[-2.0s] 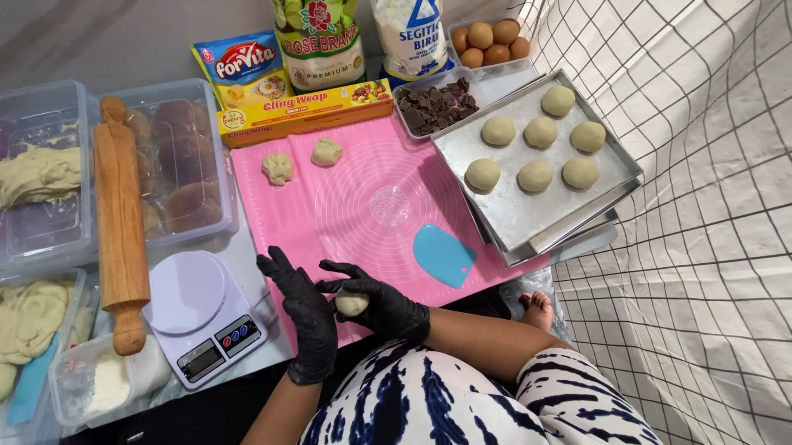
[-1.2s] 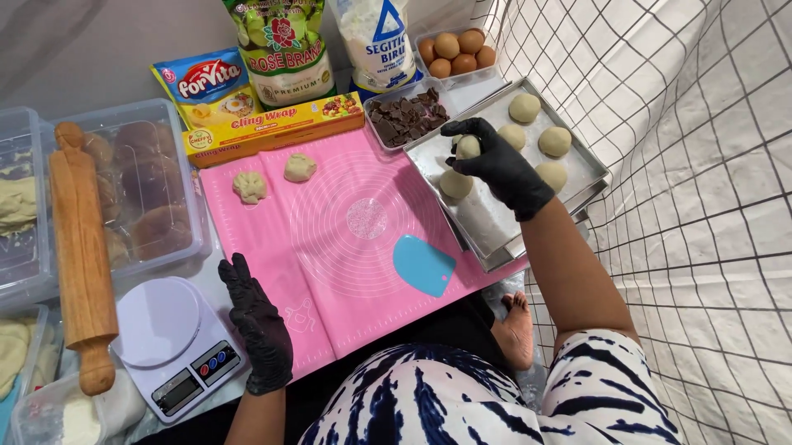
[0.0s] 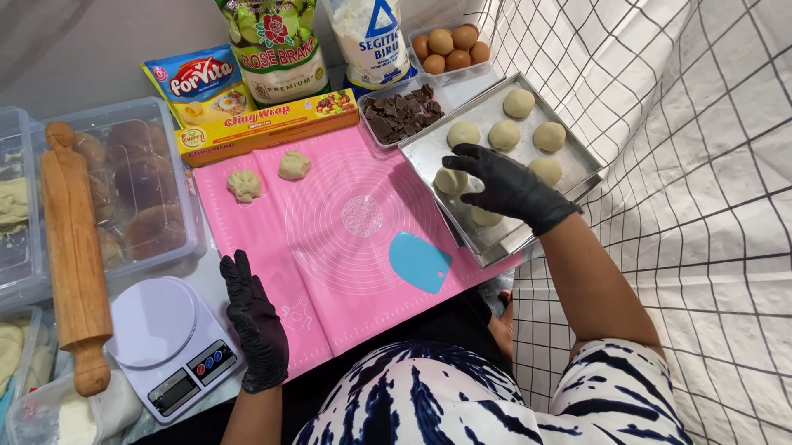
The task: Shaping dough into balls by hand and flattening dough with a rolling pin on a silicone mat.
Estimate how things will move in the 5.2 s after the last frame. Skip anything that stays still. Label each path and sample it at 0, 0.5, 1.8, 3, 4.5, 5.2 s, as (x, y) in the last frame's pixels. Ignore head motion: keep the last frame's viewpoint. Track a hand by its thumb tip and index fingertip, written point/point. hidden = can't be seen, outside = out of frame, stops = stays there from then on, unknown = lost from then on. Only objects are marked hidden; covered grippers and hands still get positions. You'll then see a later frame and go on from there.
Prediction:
round dough ball: (485, 215) (485, 215) (485, 215) (485, 215) (469, 188) (462, 187)
round dough ball: (450, 180) (446, 184) (464, 148) (427, 157) stops
right hand: (460, 199)/(444, 161) (445, 186)/(439, 185) (460, 160)/(450, 128) (430, 156)/(421, 140) (458, 200)/(450, 172) (463, 193)/(456, 141)

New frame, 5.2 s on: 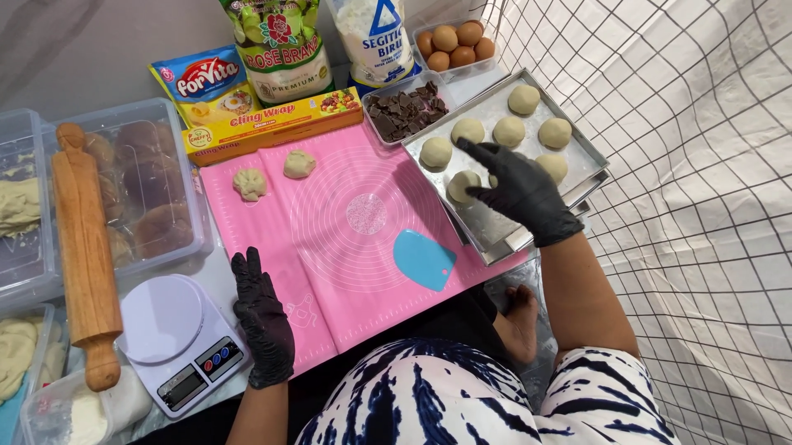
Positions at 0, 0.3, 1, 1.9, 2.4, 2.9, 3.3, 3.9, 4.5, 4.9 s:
round dough ball: (500, 179) (500, 179) (505, 175) (495, 217) stops
round dough ball: (509, 131) (509, 131) (509, 131) (509, 131) (509, 131) (509, 131) (509, 131) (503, 130) (508, 162) (500, 172)
right hand: (467, 188)/(459, 136) (501, 180)/(496, 148) (500, 184)/(491, 169) (483, 231)/(478, 190) (489, 233)/(485, 201) (488, 231)/(482, 197) (520, 180)/(528, 146) (489, 150)/(498, 128) (494, 163)/(490, 151) (493, 182)/(480, 159)

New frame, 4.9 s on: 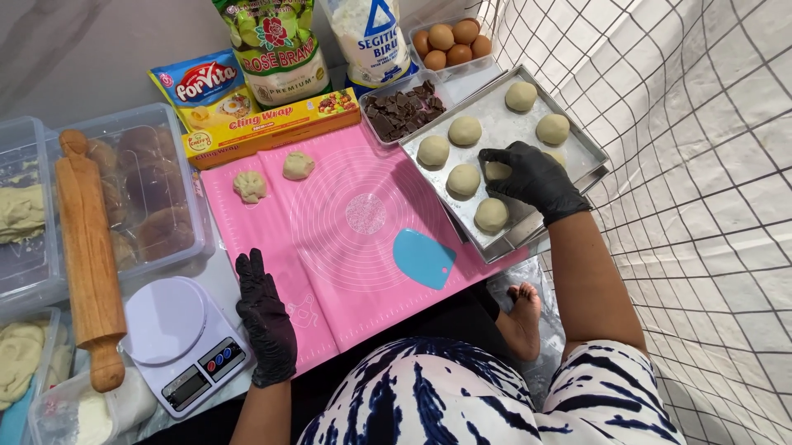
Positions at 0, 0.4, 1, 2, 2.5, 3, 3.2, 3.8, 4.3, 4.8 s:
round dough ball: (464, 131) (464, 131) (464, 131) (464, 131) (461, 132) (470, 133) (467, 134) (471, 127) (477, 127) (369, 231)
left hand: (240, 304)/(242, 261) (241, 305)/(242, 261) (237, 304)/(239, 260) (241, 305)/(242, 262) (239, 306)/(241, 263) (236, 307)/(238, 263) (238, 305)/(240, 262) (236, 306)/(238, 262) (235, 307)/(237, 262) (250, 287)/(284, 250)
right hand: (491, 179)/(478, 156) (500, 145)/(498, 117) (508, 173)/(476, 155) (480, 146)/(470, 111) (461, 147)/(457, 140) (465, 139)/(455, 127) (466, 138)/(462, 136) (462, 133)/(456, 130) (465, 122)/(461, 119) (359, 239)/(353, 209)

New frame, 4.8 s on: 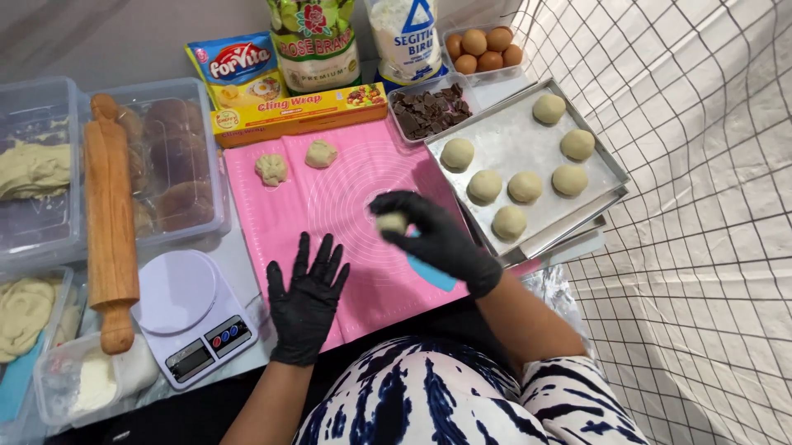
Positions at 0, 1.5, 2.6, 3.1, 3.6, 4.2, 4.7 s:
round dough ball: (392, 224) hidden hidden (358, 271) (450, 204) (503, 150) (504, 152)
left hand: (266, 267)/(303, 234) (301, 271)/(314, 245) (332, 256)/(349, 226) (318, 239)/(342, 218) (312, 245)/(326, 209) (280, 262)/(294, 230) (277, 263)/(295, 231)
right hand: (381, 231)/(379, 200) (301, 326)/(258, 282) (339, 261)/(310, 241) (351, 289)/(338, 239) (469, 181)/(438, 165) (490, 157)/(488, 124) (549, 136)/(560, 106)

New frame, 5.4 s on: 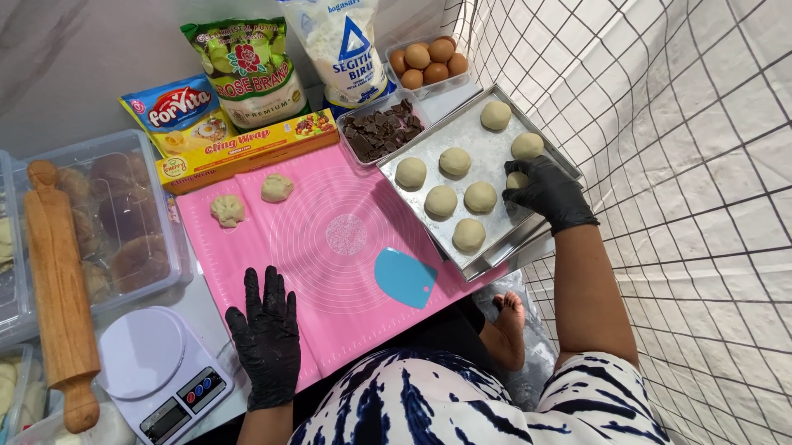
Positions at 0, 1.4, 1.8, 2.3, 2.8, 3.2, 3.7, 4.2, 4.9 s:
round dough ball: (519, 183) (536, 186) stops
round dough ball: (527, 146) (527, 146) (527, 146) (520, 146) (521, 150) (533, 136) (500, 150) stops
right hand: (508, 195)/(507, 182) (518, 194)/(513, 180) (514, 155)/(527, 122) (516, 166)/(508, 134) (517, 158)/(513, 142) (528, 147)/(526, 123) (490, 165)/(487, 138) (488, 157)/(490, 131) (481, 122)/(494, 107)

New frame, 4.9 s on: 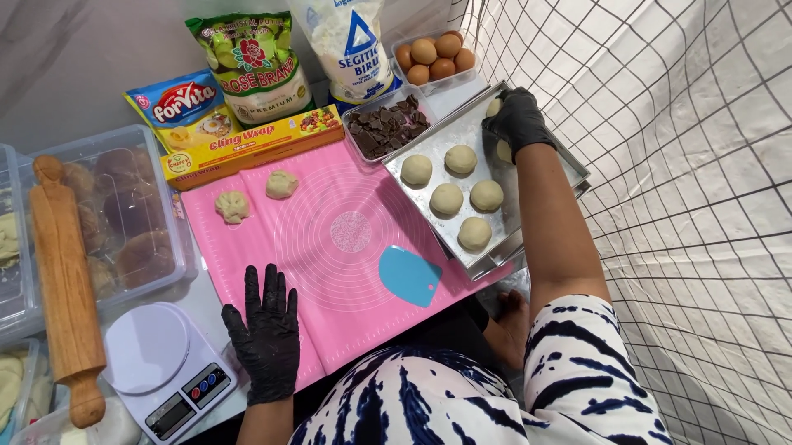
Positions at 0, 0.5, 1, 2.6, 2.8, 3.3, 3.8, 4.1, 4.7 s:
round dough ball: (486, 195) (486, 195) (486, 195) (503, 180) (496, 186) stops
right hand: (488, 119)/(501, 104) (490, 119)/(490, 102) (478, 118)/(478, 95) (495, 183)/(492, 160) (486, 197)/(482, 160) (464, 166)/(454, 128) (453, 156)/(446, 148) (457, 159)/(449, 134) (478, 123)/(477, 102)

